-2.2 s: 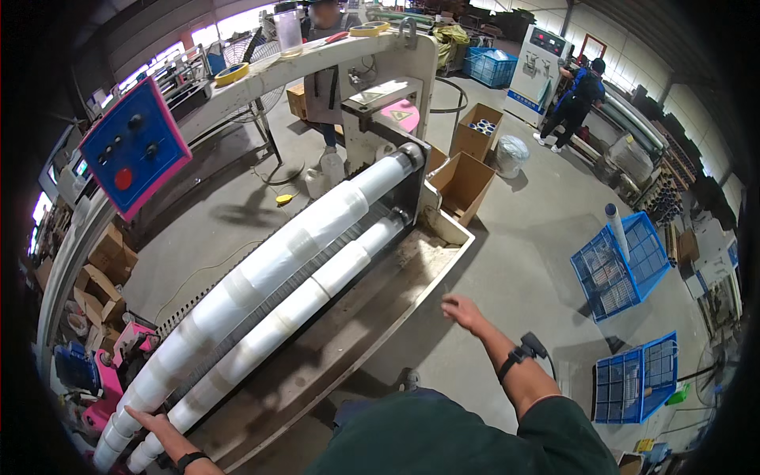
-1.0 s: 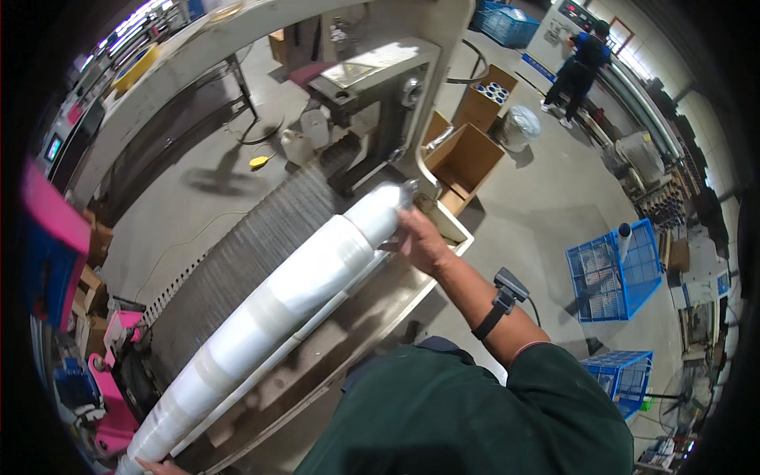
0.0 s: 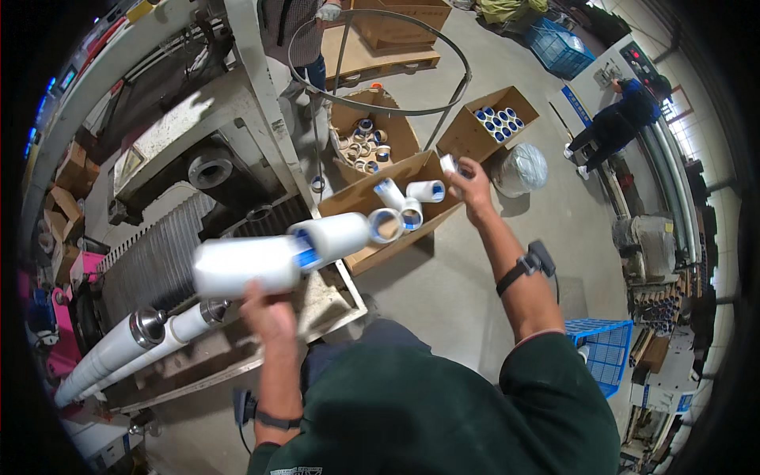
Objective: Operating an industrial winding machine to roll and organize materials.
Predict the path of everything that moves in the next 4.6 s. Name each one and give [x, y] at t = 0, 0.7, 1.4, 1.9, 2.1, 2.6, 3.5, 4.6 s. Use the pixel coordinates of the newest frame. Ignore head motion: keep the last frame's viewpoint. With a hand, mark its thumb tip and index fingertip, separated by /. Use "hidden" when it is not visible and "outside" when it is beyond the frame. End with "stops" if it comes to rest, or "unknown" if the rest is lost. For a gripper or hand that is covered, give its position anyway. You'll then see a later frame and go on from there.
bunch of cut white film rolls: [315, 243] [404, 212] hidden hidden hidden hidden hidden hidden
bunch of cut white film rolls: [148, 351] [148, 351] [148, 351] [188, 327] [208, 315] [274, 278] [369, 197] [412, 193]
narrow film ring with blue core: hidden hidden hidden hidden hidden hidden [467, 256] [449, 266]
left hand: [254, 281]/[249, 265] [288, 352]/[280, 346] [135, 389]/[140, 386] [114, 384]/[115, 378] [120, 390]/[121, 383] [168, 333]/[172, 319] [363, 205]/[342, 194] [346, 330]/[331, 317]
right hand: [447, 174]/[460, 160] [458, 188]/[444, 191] [250, 283]/[253, 286] [206, 296]/[216, 294] [206, 303]/[215, 298] [371, 219]/[369, 223] [480, 251]/[458, 242] [447, 246]/[441, 250]

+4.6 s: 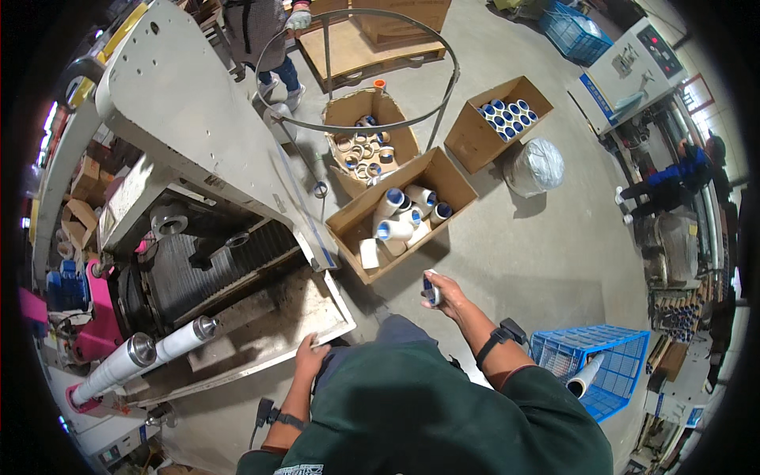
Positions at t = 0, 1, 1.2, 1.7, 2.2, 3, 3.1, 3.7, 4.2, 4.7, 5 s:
bunch of cut white film rolls: [83, 386] [83, 386] [83, 386] [83, 386] [83, 386] [84, 380] [84, 380] [86, 382] [97, 374] [103, 353] [114, 342]
bunch of cut white film rolls: [105, 386] [105, 386] [105, 386] [105, 386] [105, 386] [105, 386] [105, 386] [105, 386] [101, 388] [116, 380] [132, 371]
short cardboard core end piece: hidden hidden hidden hidden hidden [75, 400] [75, 399] [78, 395] [81, 391] [82, 389] [88, 385]
left hand: [328, 348]/[315, 334] [270, 448]/[266, 444] [238, 453]/[236, 450] [253, 471]/[256, 471] [218, 471]/[220, 471] [174, 456]/[177, 456] [172, 455]/[175, 454] [109, 401]/[111, 398] [94, 388]/[96, 381] [102, 382]/[111, 373] [111, 379]/[123, 373]
right hand: [428, 270]/[425, 271] [198, 419]/[181, 412] [140, 419]/[124, 416] [107, 422]/[97, 420] [82, 407]/[74, 402] [75, 398]/[72, 388] [75, 399]/[72, 388] [81, 399]/[75, 391] [87, 395]/[76, 388] [83, 389]/[79, 383] [83, 386]/[80, 379]

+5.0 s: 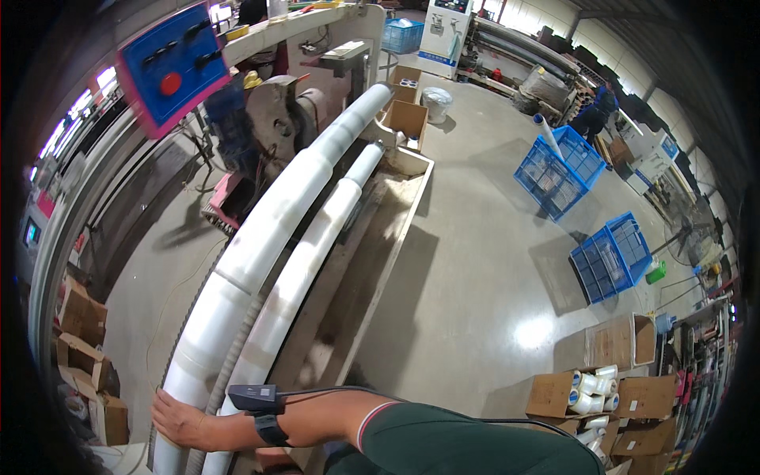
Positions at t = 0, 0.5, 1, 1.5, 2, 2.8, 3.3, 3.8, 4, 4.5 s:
bunch of cut white film rolls: [243, 273] [346, 145] [417, 112] [417, 112] hidden hidden hidden hidden hidden hidden
bunch of cut white film rolls: [291, 291] [301, 281] [321, 236] [321, 236] [321, 236] [303, 276] [346, 187] [400, 116] [411, 113] [420, 102]
short cardboard core end piece: [190, 379] [283, 209] [409, 80] [421, 122] hidden hidden hidden hidden hidden hidden
narrow film ring with blue core: hidden hidden hidden hidden hidden [231, 412] [300, 265] [372, 149] [401, 118] [393, 89]
left hand: [227, 424]/[243, 414] [265, 343]/[281, 348] [345, 299]/[354, 316] [360, 278]/[362, 299] [304, 349]/[303, 357] [245, 406]/[246, 408] [261, 365]/[263, 368] [368, 162]/[362, 163] [393, 126]/[393, 136] [385, 95]/[387, 107]
right hand: [168, 432]/[158, 416] [294, 209]/[285, 196] [413, 89]/[414, 76] [432, 117]/[428, 123] [387, 145]/[384, 147] [384, 147]/[380, 148] [378, 150]/[372, 152] [428, 78]/[428, 81] [433, 87]/[434, 84] [507, 170]/[508, 176]

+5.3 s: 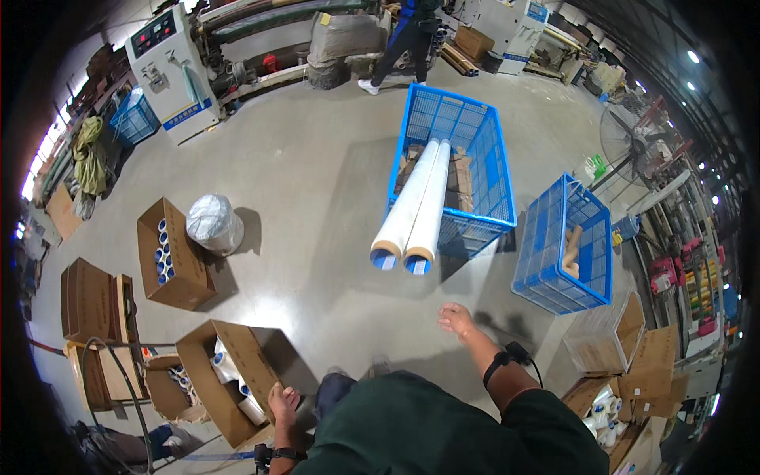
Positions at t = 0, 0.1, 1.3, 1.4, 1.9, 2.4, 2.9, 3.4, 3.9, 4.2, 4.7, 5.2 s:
long white film roll: [408, 204] [408, 204] [389, 186] [385, 198] [367, 217] [263, 269] [184, 438] outside outside hidden hidden hidden
left hand: [277, 385]/[283, 384] [293, 349]/[290, 346] [350, 199]/[332, 197] [326, 212]/[303, 213] [274, 432]/[269, 417] outside/[274, 467] outside outside outside unknown
right hand: [441, 313]/[440, 310] [442, 284]/[441, 281] [426, 175]/[409, 175] [419, 179]/[402, 179] [397, 172]/[381, 179] [290, 57]/[259, 73] [150, 202]/[149, 216] [111, 326]/[114, 330] outside outside unknown

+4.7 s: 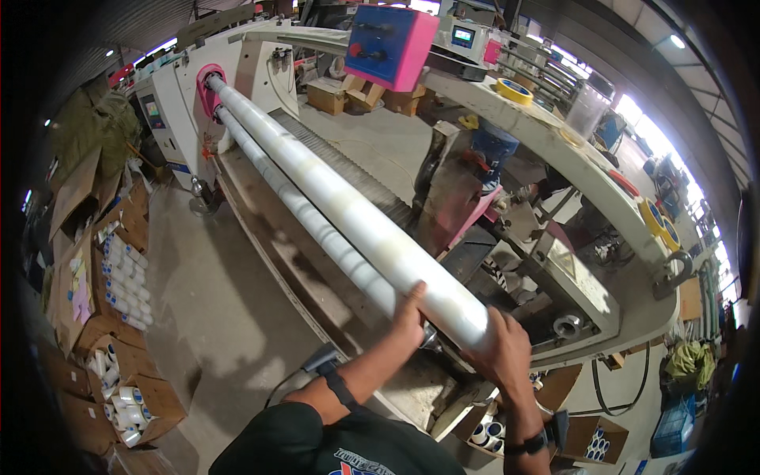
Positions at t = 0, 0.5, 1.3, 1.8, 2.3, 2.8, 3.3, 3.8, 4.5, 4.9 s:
long white film roll: [338, 202] [298, 158] [299, 167] stops
long white film roll: outside outside outside outside outside outside outside outside [541, 464] [512, 426]
left hand: [409, 274]/[409, 266] [313, 171]/[325, 177] [411, 415]/[410, 413] [464, 463]/[459, 460] outside unknown
right hand: [472, 351]/[493, 309] [445, 413]/[463, 393] outside outside outside unknown

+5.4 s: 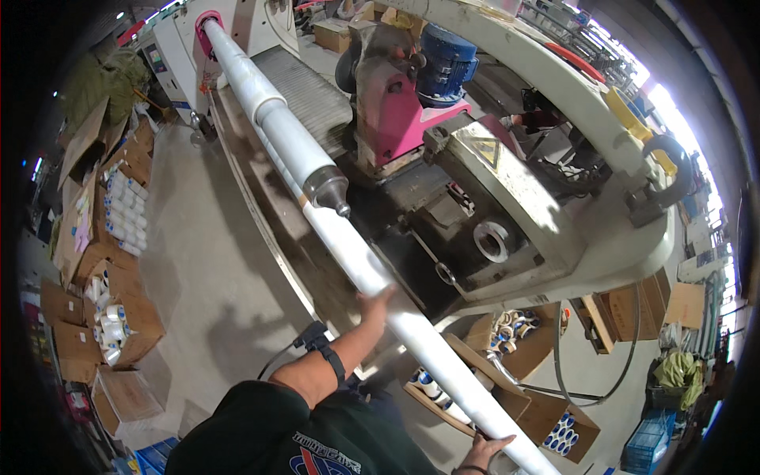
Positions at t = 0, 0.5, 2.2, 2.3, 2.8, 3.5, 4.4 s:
long white film roll: [416, 332] [369, 272] [245, 109] stops
left hand: [392, 288]/[368, 290] [323, 214]/[318, 216] outside outside outside outside outside
right hand: [515, 436]/[505, 421] [468, 388]/[459, 369] [254, 192]/[275, 189] [252, 204]/[272, 203] [226, 290]/[234, 300] stops

